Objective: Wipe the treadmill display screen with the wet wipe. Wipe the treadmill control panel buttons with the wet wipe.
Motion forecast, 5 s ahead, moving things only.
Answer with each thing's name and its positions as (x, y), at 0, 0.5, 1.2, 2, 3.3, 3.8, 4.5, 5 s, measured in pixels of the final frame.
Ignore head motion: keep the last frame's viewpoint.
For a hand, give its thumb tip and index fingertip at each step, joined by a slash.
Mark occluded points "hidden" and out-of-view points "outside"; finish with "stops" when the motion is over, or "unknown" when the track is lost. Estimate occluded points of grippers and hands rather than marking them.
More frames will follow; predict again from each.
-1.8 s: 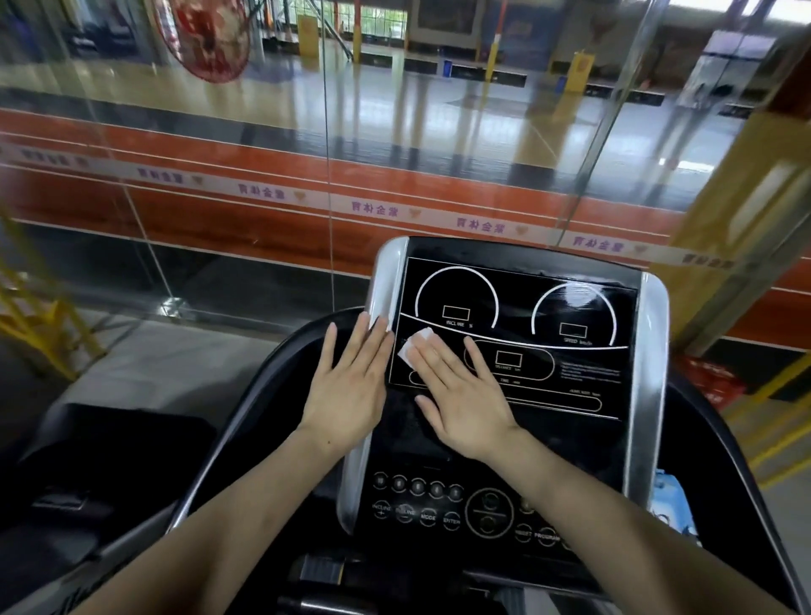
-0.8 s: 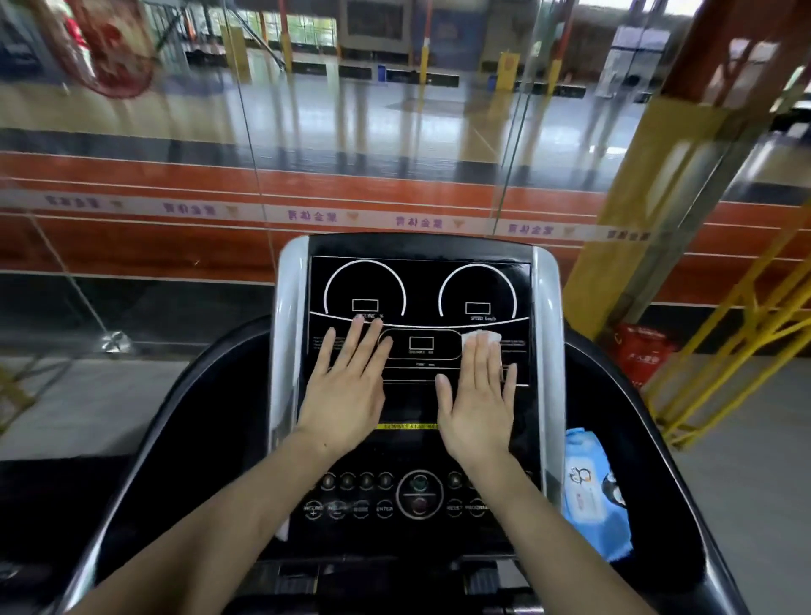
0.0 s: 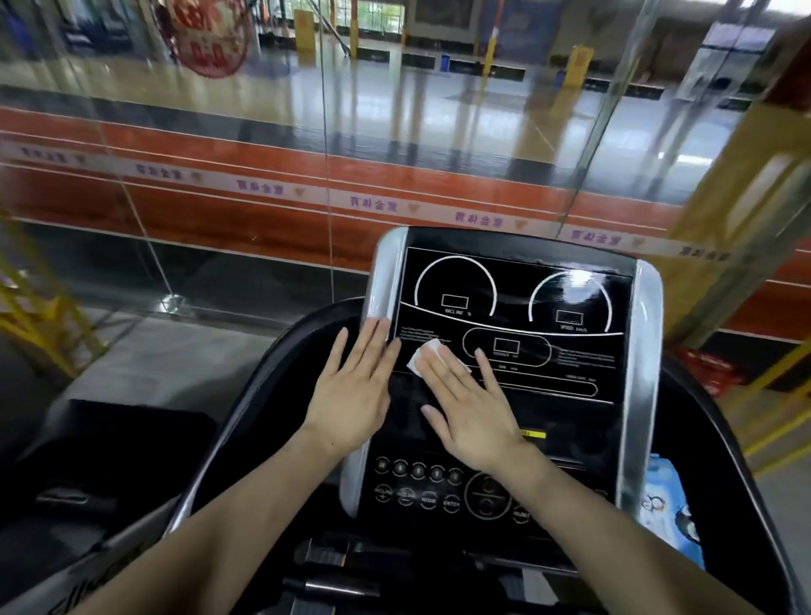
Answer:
white wet wipe: (428, 358) (604, 361) (542, 378) (401, 375) (496, 437) (491, 430) (470, 415) (479, 418)
left hand: (383, 383)/(392, 336) (517, 395)/(530, 350) (453, 392)/(465, 353) (336, 397)/(340, 358) (480, 436)/(481, 419) (473, 413)/(481, 419) (462, 411)/(470, 415) (475, 427)/(486, 436)
right hand: (430, 402)/(427, 356) (585, 398)/(605, 355) (513, 410)/(531, 372) (416, 406)/(390, 375) (516, 431)/(503, 421) (511, 431)/(505, 408) (463, 445)/(472, 425) (473, 442)/(475, 441)

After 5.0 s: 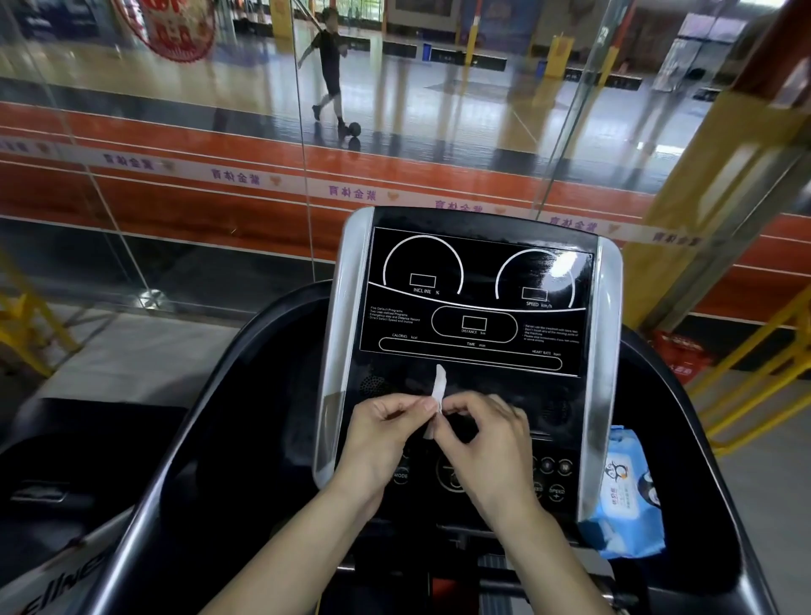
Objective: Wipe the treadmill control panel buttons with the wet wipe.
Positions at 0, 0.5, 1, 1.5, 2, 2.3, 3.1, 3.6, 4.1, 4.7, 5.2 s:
white wet wipe: (438, 391) (442, 394) (469, 415) (495, 443) (547, 461) (578, 480) (563, 548) (585, 448) (559, 477) (554, 501) (543, 496)
left hand: (434, 399)/(445, 407) (389, 389)/(397, 397) (452, 407)/(454, 377) (489, 442)/(493, 425) (527, 438)/(537, 437) (568, 470)/(565, 443) (573, 522)/(564, 513) (511, 479)/(507, 431) (502, 477)/(503, 429) (503, 483)/(503, 432) (474, 480)/(478, 429)
right hand: (433, 414)/(436, 413) (491, 398)/(491, 406) (494, 393)/(491, 400) (517, 415)/(521, 404) (559, 459)/(573, 426) (583, 473)/(592, 447) (557, 531)/(561, 533) (604, 461)/(597, 440) (545, 519)/(562, 475) (543, 549)/(549, 496) (532, 547)/(538, 493)

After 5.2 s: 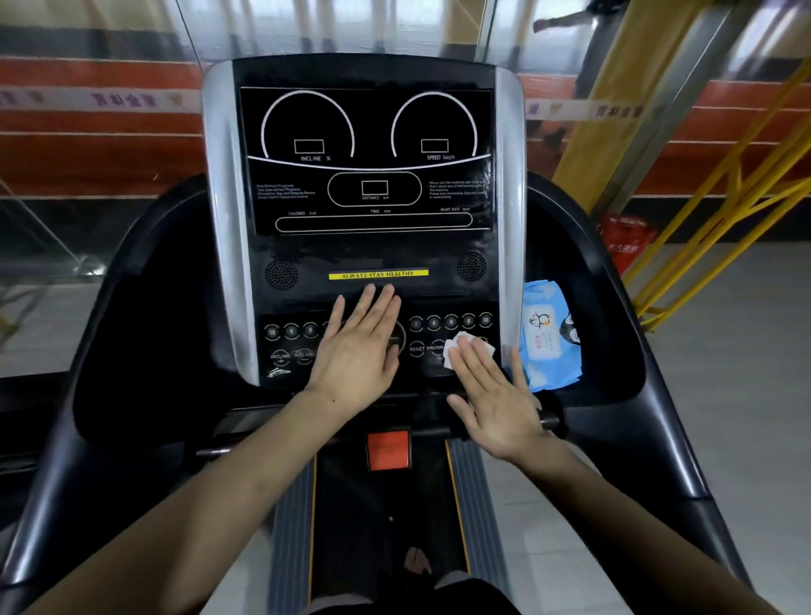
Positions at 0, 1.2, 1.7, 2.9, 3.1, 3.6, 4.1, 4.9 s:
white wet wipe: (465, 350) (431, 317) (415, 324) (374, 337) (368, 338) (346, 362) (330, 361) (294, 346)
left hand: (392, 342)/(390, 295) (378, 344)/(386, 297) (348, 336)/(351, 289) (315, 370)/(312, 322) (309, 372)/(305, 324) (298, 382)/(288, 336) (269, 384)/(250, 338) (236, 386)/(231, 335)
right hand: (457, 394)/(461, 348) (423, 360)/(427, 315) (410, 366)/(408, 322) (377, 376)/(368, 334) (364, 380)/(358, 337) (346, 402)/(339, 359) (333, 406)/(322, 363) (294, 390)/(289, 346)

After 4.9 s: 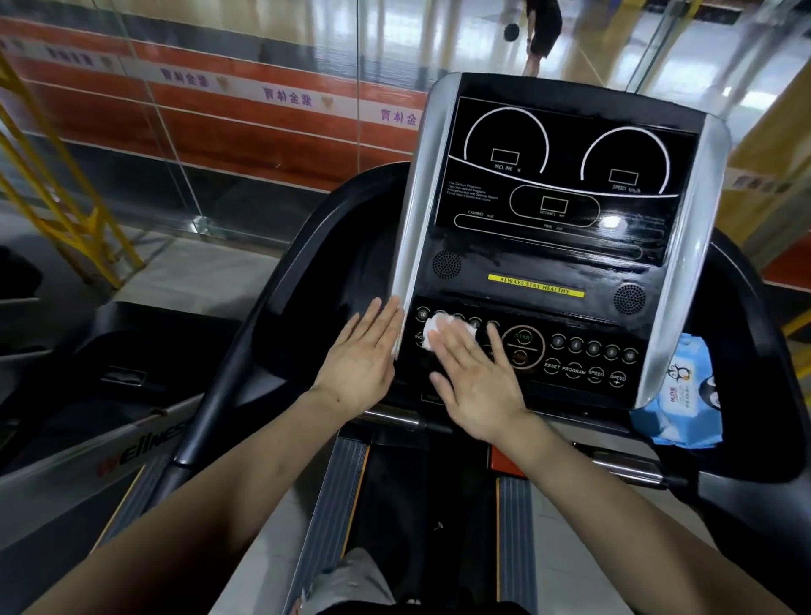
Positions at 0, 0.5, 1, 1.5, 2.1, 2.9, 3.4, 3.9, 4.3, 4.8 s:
white wet wipe: (445, 331) (422, 335) (425, 331) (426, 305) (427, 305) (581, 336) (632, 352) (556, 338) (444, 308) (443, 342)
left hand: (388, 353)/(396, 306) (371, 345)/(392, 295) (368, 345)/(393, 297) (368, 329)/(394, 280) (372, 330)/(395, 279) (506, 355)/(530, 303) (557, 369)/(583, 316) (471, 360)/(493, 306) (378, 350)/(393, 296) (399, 361)/(412, 306)
right hand: (437, 371)/(438, 329) (414, 376)/(415, 333) (415, 371)/(422, 329) (412, 340)/(425, 301) (409, 340)/(426, 302) (566, 372)/(582, 333) (613, 388)/(635, 353) (528, 366)/(547, 336) (428, 344)/(436, 305) (446, 379)/(439, 338)

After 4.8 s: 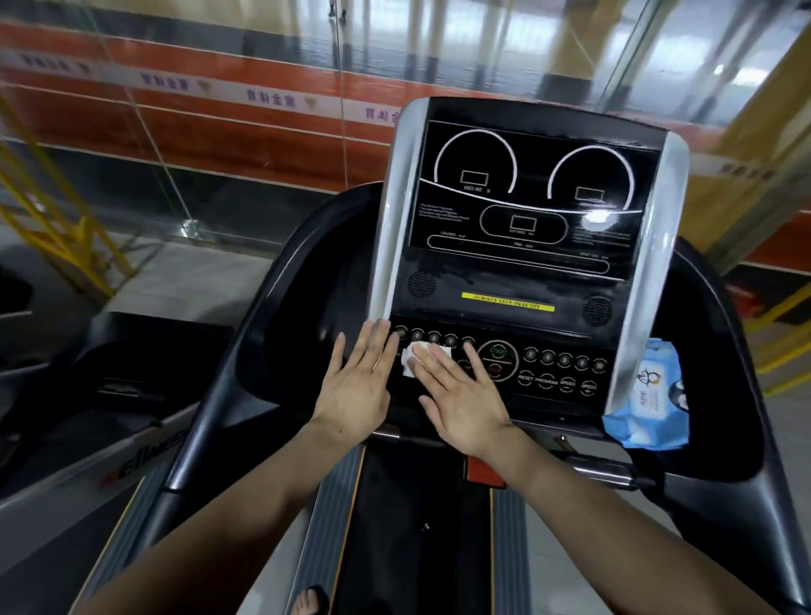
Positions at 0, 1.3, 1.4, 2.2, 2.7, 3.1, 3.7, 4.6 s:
white wet wipe: (422, 359) (517, 367) (484, 357) (490, 373) (602, 398) (548, 390) (395, 359) (419, 388)
left hand: (380, 380)/(390, 327) (437, 393)/(450, 340) (408, 392)/(419, 338) (430, 393)/(445, 341) (531, 408)/(553, 360) (458, 406)/(471, 356) (339, 401)/(341, 346) (346, 429)/(349, 377)
right hand: (426, 395)/(418, 355) (495, 397)/(510, 362) (463, 389)/(477, 352) (490, 410)/(487, 371) (594, 435)/(597, 396) (545, 427)/(540, 389) (396, 392)/(383, 362) (436, 406)/(426, 401)

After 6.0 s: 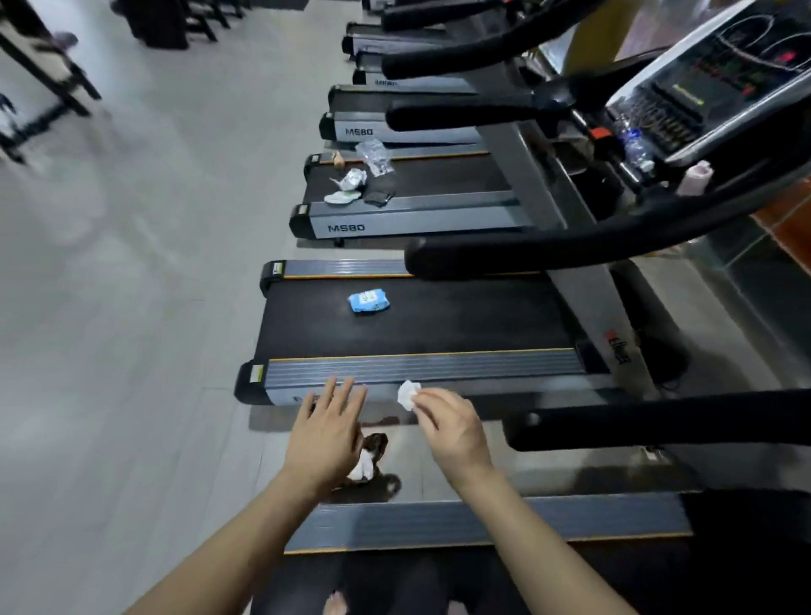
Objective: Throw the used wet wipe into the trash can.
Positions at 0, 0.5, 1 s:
white wet wipe: (409, 394) (348, 453) (354, 471)
left hand: (357, 429)/(358, 387) (315, 488)/(315, 457) (326, 485)/(322, 467)
right hand: (418, 409)/(414, 400) (357, 460)/(353, 458) (353, 473)/(351, 472)

